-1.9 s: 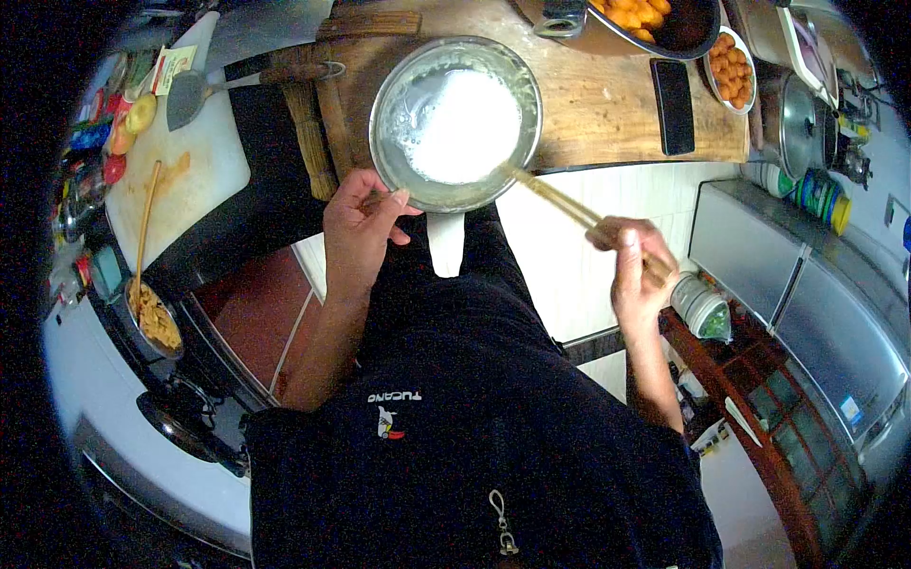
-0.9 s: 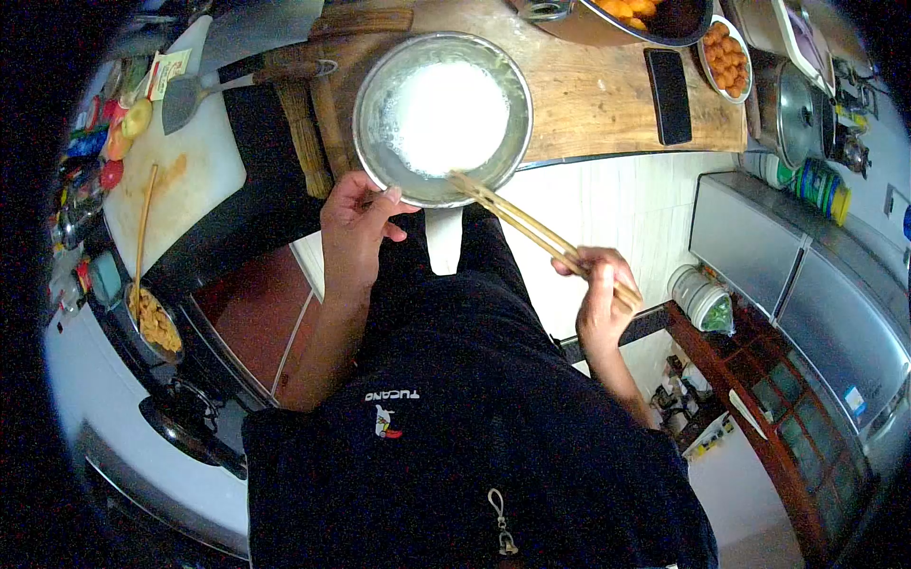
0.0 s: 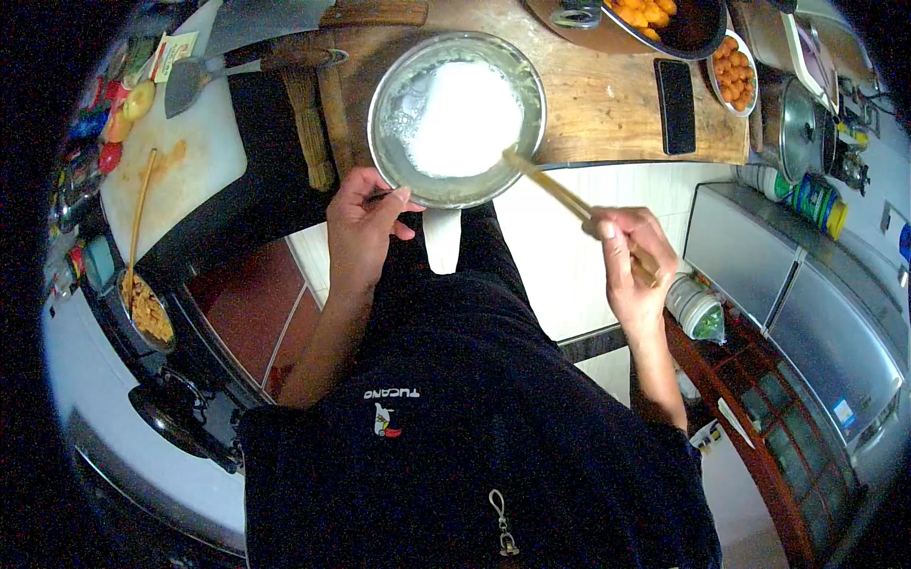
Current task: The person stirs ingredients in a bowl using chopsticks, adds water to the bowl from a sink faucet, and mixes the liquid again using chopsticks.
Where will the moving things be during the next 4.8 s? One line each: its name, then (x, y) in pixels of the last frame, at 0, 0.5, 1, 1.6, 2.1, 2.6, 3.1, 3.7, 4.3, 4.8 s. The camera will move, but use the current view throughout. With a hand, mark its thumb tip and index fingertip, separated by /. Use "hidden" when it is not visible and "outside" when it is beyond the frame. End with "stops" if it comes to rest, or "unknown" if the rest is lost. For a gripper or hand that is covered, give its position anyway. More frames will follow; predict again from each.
stainless steel mixing bowl: (457, 121) (446, 119) (444, 116) (463, 121) (458, 118) (454, 118) (461, 143) (430, 187) (384, 191) (406, 188)
pair of wooden chopsticks: (581, 213) (518, 232) (526, 219) (590, 204) (562, 187) (551, 163) (506, 191) (534, 139) (575, 121) (597, 123)
left hand: (403, 187)/(397, 186) (391, 184)/(392, 179) (383, 175)/(385, 170) (400, 182)/(396, 181) (394, 176)/(394, 170) (381, 166)/(385, 162) (378, 171)/(383, 178) (348, 146)/(350, 151) (377, 97)/(381, 93) (416, 89)/(416, 86)
right hand: (596, 225)/(595, 218) (531, 252)/(531, 230) (545, 224)/(543, 211) (624, 203)/(612, 207) (608, 172)/(591, 182) (566, 167)/(568, 167) (524, 207)/(532, 194) (595, 120)/(573, 126) (639, 95)/(614, 102) (646, 118)/(628, 116)

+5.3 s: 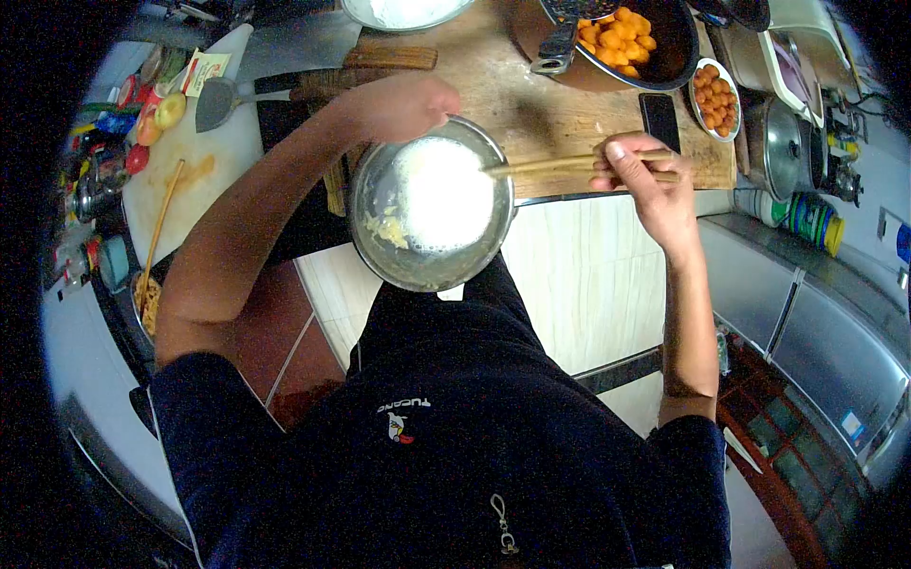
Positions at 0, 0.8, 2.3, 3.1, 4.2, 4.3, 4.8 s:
stainless steel mixing bowl: (431, 203) (435, 210) (436, 174) stops
pair of wooden chopsticks: (582, 166) (603, 158) (584, 160) (586, 169) (594, 166) (579, 187) (583, 203)
left hand: (439, 122)/(440, 122) (452, 127)/(453, 124) (448, 101)/(454, 93) (445, 94)/(451, 91) (445, 93)/(449, 90) (445, 94)/(448, 90) (436, 94)/(448, 91)
right hand: (617, 145)/(602, 149) (650, 144)/(634, 147) (605, 172)/(605, 169) (641, 167)/(623, 169) (639, 160)/(623, 167) (625, 170)/(611, 177) (628, 206)/(614, 210)

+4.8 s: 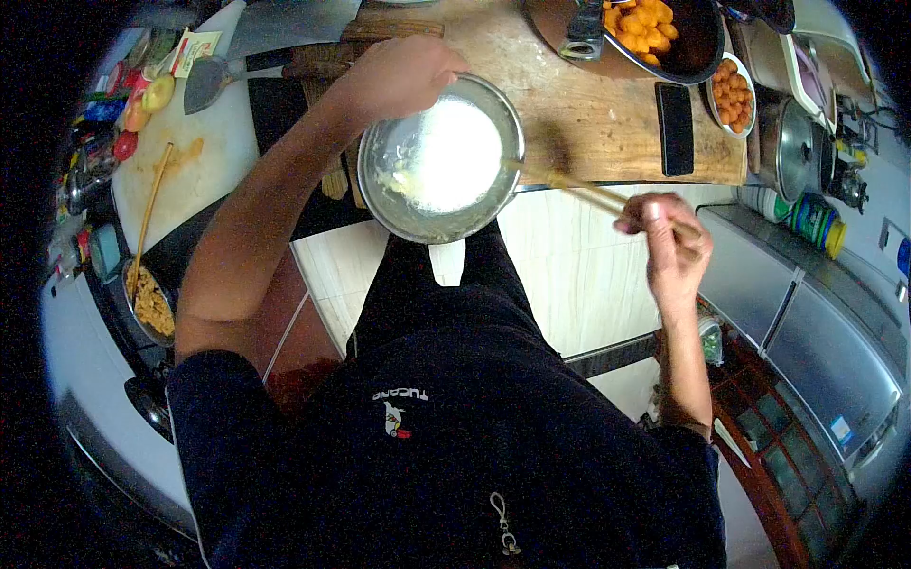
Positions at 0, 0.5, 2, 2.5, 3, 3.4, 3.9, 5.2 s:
pair of wooden chopsticks: (601, 199) (579, 184) (561, 161) (576, 154) (596, 178) (595, 200) (566, 181) (533, 162)
left hand: (444, 72)/(457, 70) (447, 76)/(450, 70) (432, 78)/(443, 72) (434, 77)/(444, 72) (426, 78)/(436, 74) (413, 73)/(419, 68) (403, 86)/(394, 84) (374, 124)/(374, 131)
right hand: (649, 206)/(633, 208) (612, 193)/(605, 193) (579, 161)/(578, 159) (600, 156)/(595, 153) (633, 194)/(624, 193) (652, 211)/(638, 210) (587, 187)/(581, 185) (564, 167)/(556, 166)

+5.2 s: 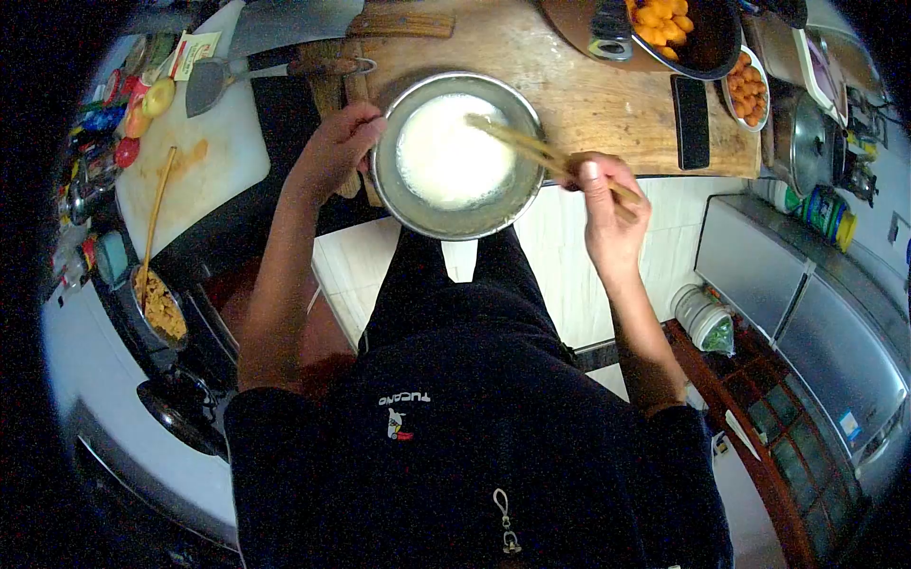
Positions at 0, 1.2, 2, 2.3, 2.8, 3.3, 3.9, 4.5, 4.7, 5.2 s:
stainless steel mixing bowl: (458, 156) (472, 161) (473, 166) (473, 169) (465, 147) (460, 142) (464, 142) (469, 141) (466, 143) (469, 151)
pair of wooden chopsticks: (552, 161) (492, 229) (509, 245) (519, 218) (575, 213) (549, 205) (581, 211) (567, 221) (583, 207) (596, 154)
left hand: (385, 122)/(385, 129) (388, 143)/(391, 140) (392, 175)/(391, 178) (398, 191)/(398, 191) stops
right hand: (584, 167)/(575, 165) (502, 257)/(502, 242) (512, 256)/(513, 246) (549, 213)/(535, 220) (604, 200)/(581, 207) (593, 195)/(571, 198) (613, 197)/(594, 202) (607, 213)/(586, 216) (600, 209)/(596, 203) (623, 168)/(618, 161)

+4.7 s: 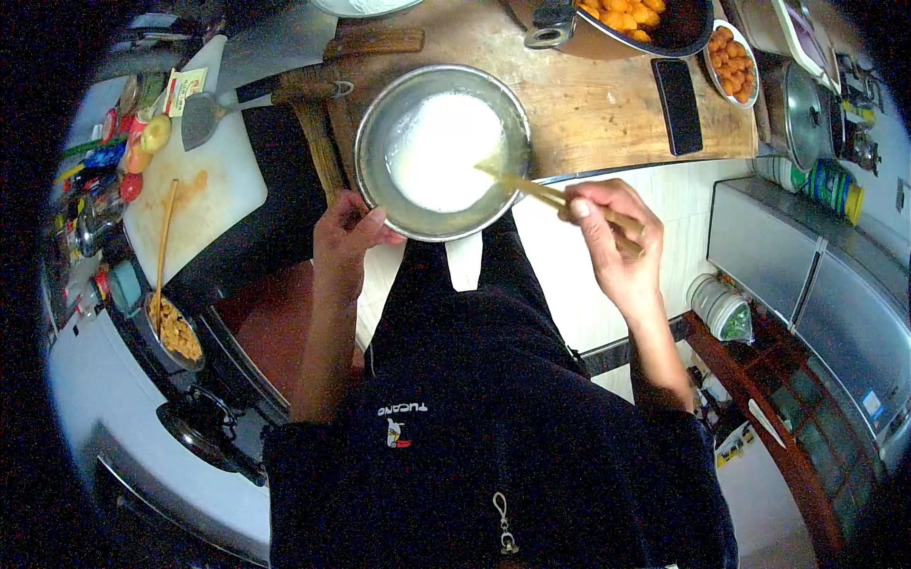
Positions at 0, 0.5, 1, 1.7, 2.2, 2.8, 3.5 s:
stainless steel mixing bowl: (443, 152) (445, 159) (436, 168) (434, 176) (431, 186) (428, 173) (425, 159)
pair of wooden chopsticks: (559, 202) (564, 147) (580, 166) (586, 146) (584, 157) (599, 153) (594, 127)
left hand: (381, 208)/(379, 208) (377, 204)/(374, 207) (368, 209)/(363, 212) (356, 202)/(358, 194) (352, 201)/(353, 200) (349, 189)/(349, 188) (346, 150)/(344, 155)
right hand: (576, 203)/(573, 197) (593, 157)/(589, 151) (603, 158)/(595, 161) (616, 148)/(612, 146) (614, 157)/(608, 153) (647, 153)/(630, 157) (651, 113)/(632, 116)

